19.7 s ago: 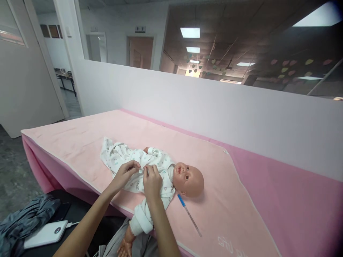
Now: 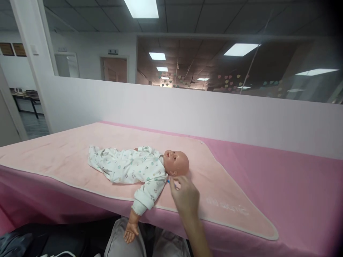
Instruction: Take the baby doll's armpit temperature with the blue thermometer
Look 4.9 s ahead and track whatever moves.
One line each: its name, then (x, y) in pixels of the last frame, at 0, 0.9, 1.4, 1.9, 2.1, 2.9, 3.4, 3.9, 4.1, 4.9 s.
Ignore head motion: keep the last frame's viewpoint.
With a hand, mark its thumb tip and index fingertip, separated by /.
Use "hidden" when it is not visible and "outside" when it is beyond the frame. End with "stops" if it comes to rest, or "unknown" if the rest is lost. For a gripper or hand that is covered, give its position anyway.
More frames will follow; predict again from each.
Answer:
left hand: (185, 211)/(190, 209) (155, 156)/(157, 159) (156, 155)/(157, 157) (156, 155)/(158, 159) (154, 155)/(155, 157) (143, 157)/(144, 161) (142, 157)/(143, 161) (143, 158)/(144, 161) (143, 159)/(144, 162) (133, 162)/(134, 164)
right hand: (173, 176)/(174, 179) (157, 160)/(154, 155) (157, 159)/(156, 155) (157, 158)/(155, 154) (157, 158)/(154, 155) (148, 163)/(145, 162) (147, 161)/(144, 161) (147, 162)/(146, 159) (147, 162)/(145, 160) (148, 161)/(147, 162)

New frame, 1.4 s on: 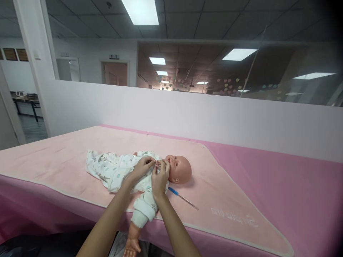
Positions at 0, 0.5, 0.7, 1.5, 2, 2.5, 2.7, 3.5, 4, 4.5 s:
left hand: (156, 161)/(158, 163) (157, 161)/(158, 165) (154, 161)/(155, 164) (143, 163)/(144, 167) (142, 163)/(143, 167) (143, 165)/(144, 168) (143, 165)/(144, 169) (132, 169)/(133, 171) (129, 166)/(130, 162) (128, 167)/(126, 166)
right hand: (158, 166)/(156, 161) (158, 164)/(155, 160) (158, 165)/(155, 161) (148, 170)/(145, 168) (147, 168)/(144, 168) (147, 168)/(146, 165) (146, 169)/(145, 166) (147, 168)/(146, 169) (131, 170)/(131, 169) (131, 169)/(130, 170)

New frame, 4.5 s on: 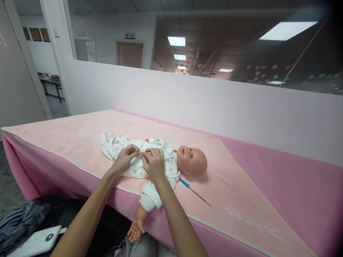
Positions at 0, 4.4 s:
left hand: (141, 153)/(139, 152) (135, 143)/(141, 149)
right hand: (143, 155)/(141, 155) (166, 163)/(163, 157)

